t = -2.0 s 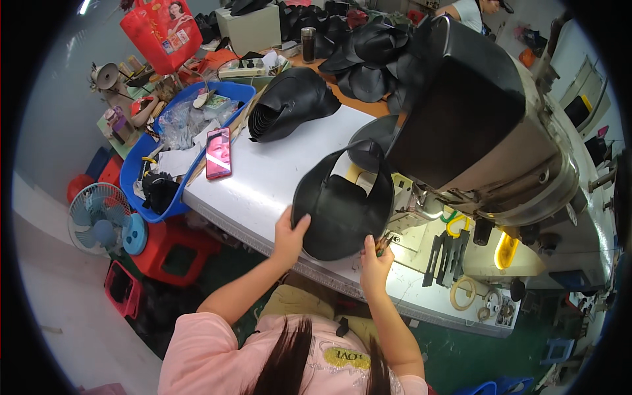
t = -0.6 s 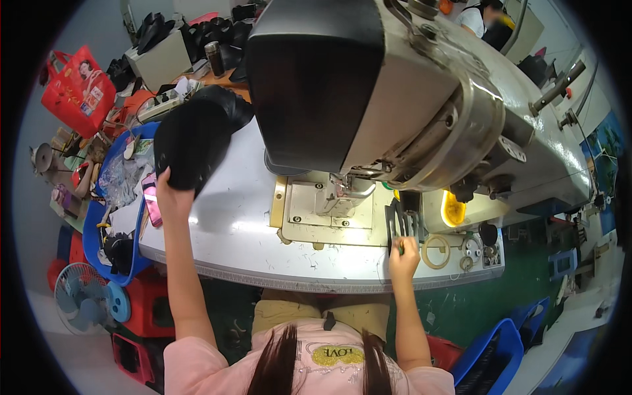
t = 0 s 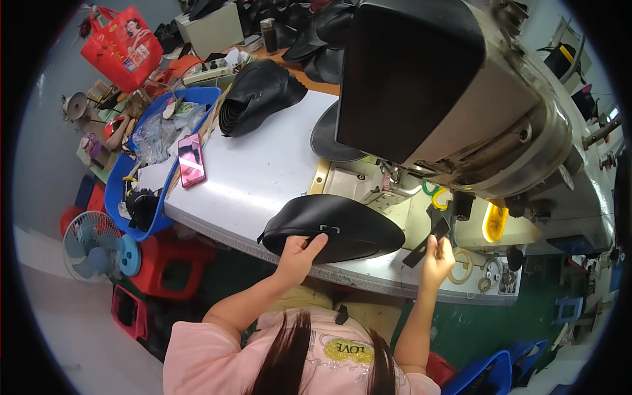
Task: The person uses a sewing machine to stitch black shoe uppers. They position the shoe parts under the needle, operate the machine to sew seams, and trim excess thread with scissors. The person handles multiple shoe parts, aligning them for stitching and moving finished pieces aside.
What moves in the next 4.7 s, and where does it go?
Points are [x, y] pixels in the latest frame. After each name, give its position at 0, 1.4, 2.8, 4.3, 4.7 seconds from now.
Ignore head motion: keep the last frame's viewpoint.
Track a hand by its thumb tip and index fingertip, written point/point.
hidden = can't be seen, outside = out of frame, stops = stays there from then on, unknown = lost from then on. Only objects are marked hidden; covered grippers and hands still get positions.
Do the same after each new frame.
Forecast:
black shoe upper: [334, 225] [344, 227] [366, 230] hidden hidden
black slotted strap: [426, 244] [336, 270] [351, 195] hidden hidden
small thread snips: hidden [416, 246] [422, 216] hidden hidden
left hand: [323, 237]/[331, 235] [351, 251]/[353, 246] [383, 191]/[386, 173] unknown
right hand: [428, 238]/[431, 246] [392, 249]/[399, 234] [401, 210]/[401, 200] [616, 243]/[616, 240] [562, 259]/[564, 258]

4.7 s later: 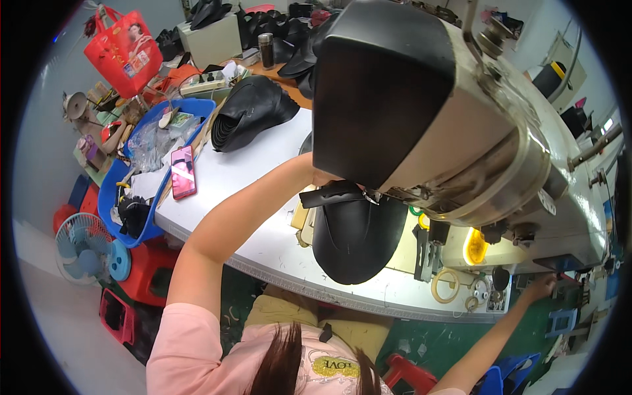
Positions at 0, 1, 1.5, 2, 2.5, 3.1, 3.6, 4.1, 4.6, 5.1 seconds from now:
black shoe upper: hidden hidden [354, 240] [363, 235] [324, 246] [301, 257] [333, 256] [299, 229] [305, 233] [324, 242]
black slotted strap: hidden hidden [332, 204] [335, 200] [316, 277] [313, 286] [311, 292] [295, 270] [297, 273] [312, 276]
small thread snips: hidden hidden hidden hidden [373, 268] [335, 295] [406, 266] [359, 282] [356, 279] [377, 268]
right hand: [552, 276]/[555, 274] [502, 289]/[503, 279] [593, 259]/[593, 257] [542, 291]/[542, 285] [380, 275]/[375, 268] [332, 299]/[334, 292] [382, 262]/[388, 262] [343, 279]/[338, 276] [333, 276]/[335, 280] [342, 282]/[347, 252]

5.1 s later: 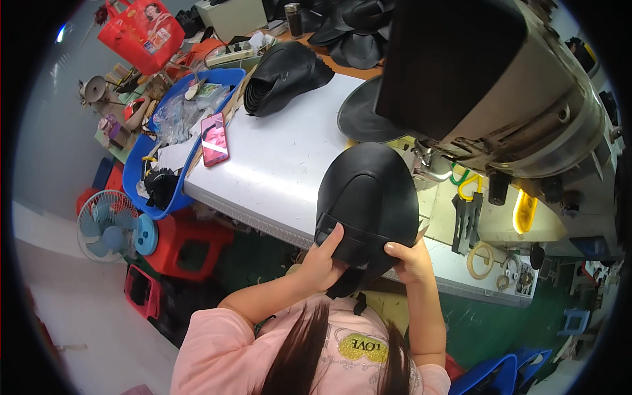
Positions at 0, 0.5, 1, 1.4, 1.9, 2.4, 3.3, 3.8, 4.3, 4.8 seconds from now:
black shoe upper: [367, 205] [376, 213] [381, 213] [381, 214] [386, 194] [414, 196] stops
black slotted strap: [354, 242] [369, 243] [375, 242] [374, 242] [381, 211] hidden hidden hidden hidden hidden
small thread snips: [421, 235] [423, 227] [425, 228] [424, 228] [434, 202] [460, 199] hidden hidden hidden hidden
left hand: [336, 224]/[354, 219] [352, 267]/[362, 255] [361, 252]/[374, 245] [361, 251]/[375, 244] [371, 223]/[380, 217] [402, 175]/[411, 169] [397, 162]/[406, 160] [402, 162]/[409, 161] stops
right hand: [386, 248]/[390, 217] [387, 244]/[391, 217] [392, 243]/[394, 219] [388, 246]/[392, 218] [399, 215]/[402, 192] [433, 203]/[443, 206] [448, 210]/[451, 206] unknown

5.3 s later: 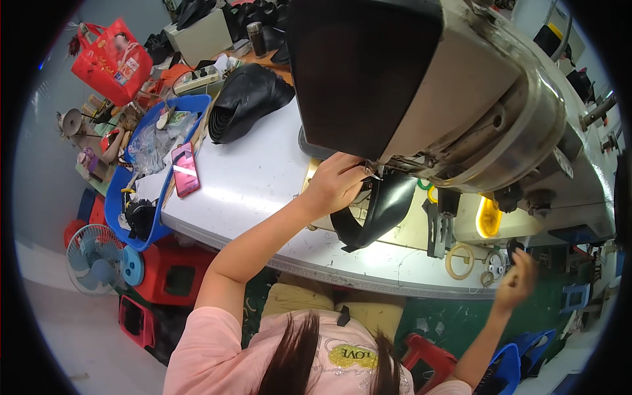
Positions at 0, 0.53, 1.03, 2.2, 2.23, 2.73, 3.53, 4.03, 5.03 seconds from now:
black shoe upper: [380, 205] [378, 207] [375, 207] [297, 245] [297, 246] [283, 218] [310, 139] stops
black shoe upper: [251, 99] [251, 99] [251, 99] [251, 99] [251, 99] [251, 99] [247, 104] [278, 197] [344, 227]
black slotted strap: hidden hidden hidden hidden hidden [433, 228] [433, 228] [437, 229] [342, 269]
small thread snips: hidden hidden hidden [343, 223] [341, 222] [361, 233] hidden hidden [385, 257]
left hand: [361, 174]/[371, 171] [364, 189]/[373, 183] [363, 188]/[370, 181] [304, 227]/[311, 214] [304, 228]/[312, 215] [301, 187]/[311, 188] [213, 116]/[215, 112] [230, 199]/[249, 186] [350, 250]/[341, 265]
right hand: [525, 265]/[523, 255] [541, 261]/[542, 254] [610, 236]/[612, 235] [343, 233]/[353, 224] [342, 231]/[352, 223] [341, 230]/[345, 236] [362, 241]/[358, 239] [436, 252]/[448, 253] [366, 251]/[370, 254]

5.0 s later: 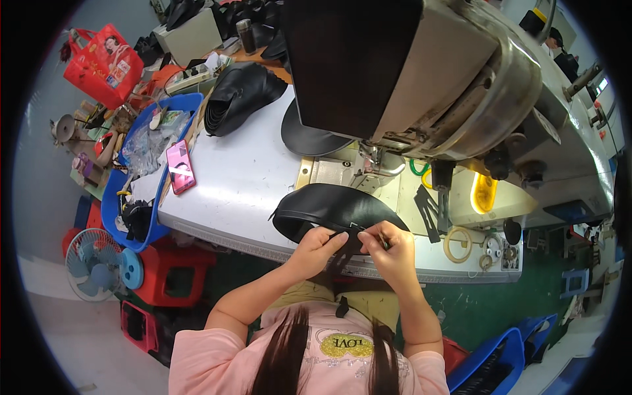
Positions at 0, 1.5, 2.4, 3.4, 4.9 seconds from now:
black shoe upper: [341, 212] [341, 193] [357, 208] [362, 196] [361, 204]
black slotted strap: [342, 253] [322, 210] [332, 165] [328, 153] [329, 167]
small thread snips: [383, 241] [394, 200] [414, 192] hidden hidden
left hand: [347, 236]/[340, 251] [342, 210]/[341, 204] [370, 162]/[378, 128] [370, 142]/[375, 113] [370, 165]/[377, 146]
right hand: [363, 236]/[368, 239] [354, 212]/[357, 193] [386, 186]/[389, 184] [614, 217]/[616, 214] [535, 244]/[536, 234]

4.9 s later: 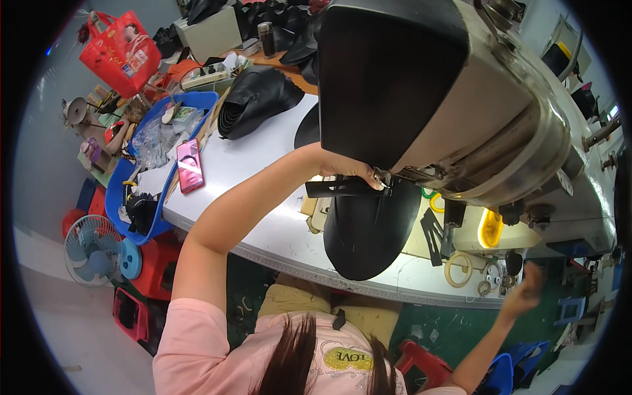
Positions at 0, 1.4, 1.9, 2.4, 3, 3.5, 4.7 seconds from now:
black shoe upper: [369, 225] [350, 247] [320, 250] [332, 236] [310, 212] [325, 215] [345, 229]
black slotted strap: [343, 188] [301, 273] [309, 276] [317, 279] [309, 250] [319, 254] [322, 257]
small thread snips: hidden hidden [343, 283] [418, 272] [376, 268] [374, 257] hidden
left hand: [382, 187]/[391, 168] [340, 257]/[349, 241] [323, 281]/[310, 279] [300, 247]/[311, 230] [291, 235]/[311, 231] [300, 237]/[321, 229] [328, 255]/[332, 237]
right hand: [534, 275]/[536, 265] [407, 260]/[404, 252] [343, 290]/[345, 280] [400, 263]/[407, 256] [365, 257]/[360, 256] [353, 256]/[356, 261] [356, 268]/[357, 243]

